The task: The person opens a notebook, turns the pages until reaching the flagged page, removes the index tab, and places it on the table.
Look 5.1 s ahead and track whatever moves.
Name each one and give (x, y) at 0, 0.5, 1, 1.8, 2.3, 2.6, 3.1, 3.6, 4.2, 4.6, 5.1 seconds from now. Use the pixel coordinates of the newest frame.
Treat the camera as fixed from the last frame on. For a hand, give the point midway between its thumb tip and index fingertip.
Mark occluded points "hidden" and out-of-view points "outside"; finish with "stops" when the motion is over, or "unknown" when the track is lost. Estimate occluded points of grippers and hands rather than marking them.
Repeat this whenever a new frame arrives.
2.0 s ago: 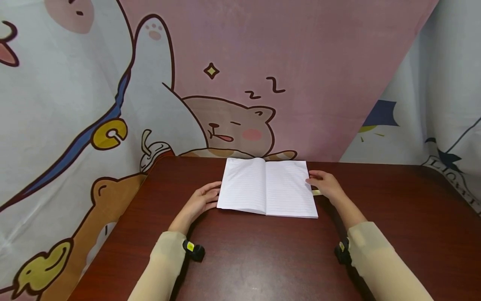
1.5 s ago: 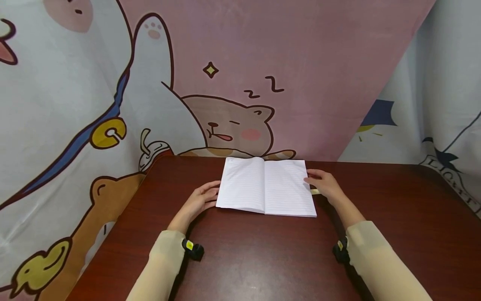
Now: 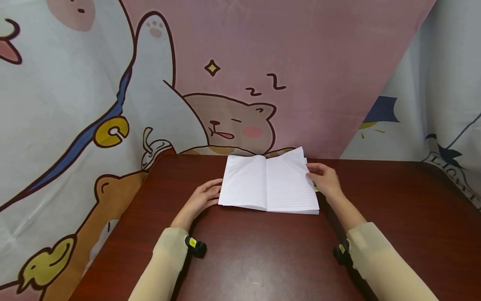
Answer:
right hand: (313, 169) (308, 169) (301, 170) (295, 176) (288, 174) (282, 175) (274, 178) (269, 182) (267, 186) (268, 185) (270, 182)

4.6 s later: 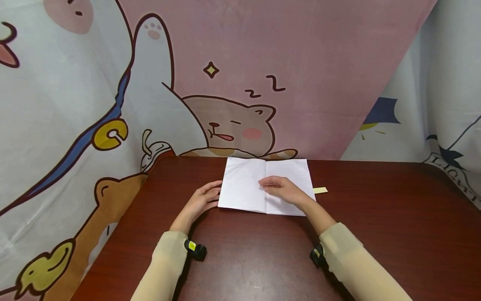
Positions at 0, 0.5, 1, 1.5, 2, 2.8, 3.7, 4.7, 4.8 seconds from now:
right hand: (267, 187) (270, 184) (276, 179) (283, 174) (290, 171) (299, 166) (309, 165) (315, 167) (316, 167)

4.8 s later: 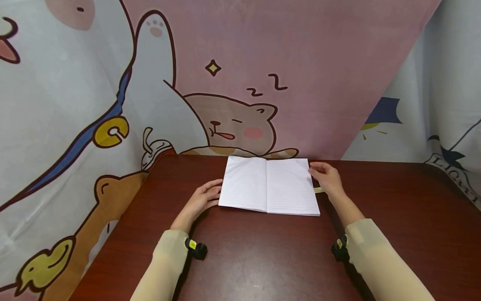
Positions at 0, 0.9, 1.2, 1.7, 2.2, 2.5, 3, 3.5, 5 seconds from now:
right hand: (317, 167) (316, 172) (316, 174) (316, 172) (317, 172) (317, 172) (316, 173) (316, 171) (308, 173)

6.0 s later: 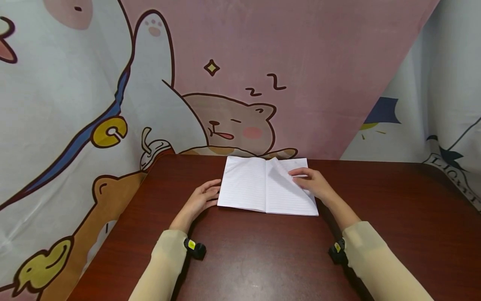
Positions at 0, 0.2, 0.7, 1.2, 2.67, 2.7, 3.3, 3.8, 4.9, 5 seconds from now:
right hand: (297, 177) (296, 178) (292, 180) (291, 180) (283, 181) (283, 182) (277, 183) (270, 184) (268, 189) (268, 189)

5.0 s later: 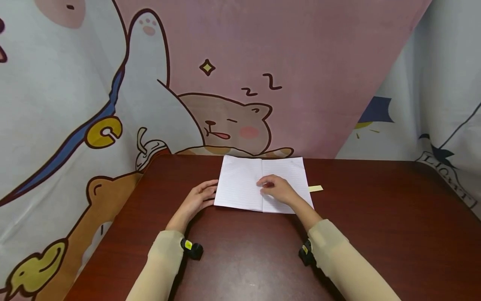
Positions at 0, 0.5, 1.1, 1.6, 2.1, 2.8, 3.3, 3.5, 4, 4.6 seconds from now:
right hand: (264, 188) (265, 187) (267, 183) (272, 181) (279, 178) (289, 172) (296, 168) (299, 166) (305, 164) (309, 165)

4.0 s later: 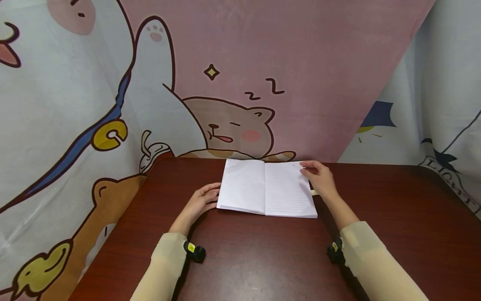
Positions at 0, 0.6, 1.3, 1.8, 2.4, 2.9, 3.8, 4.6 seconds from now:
right hand: (307, 168) (311, 168) (314, 170) (315, 171) stops

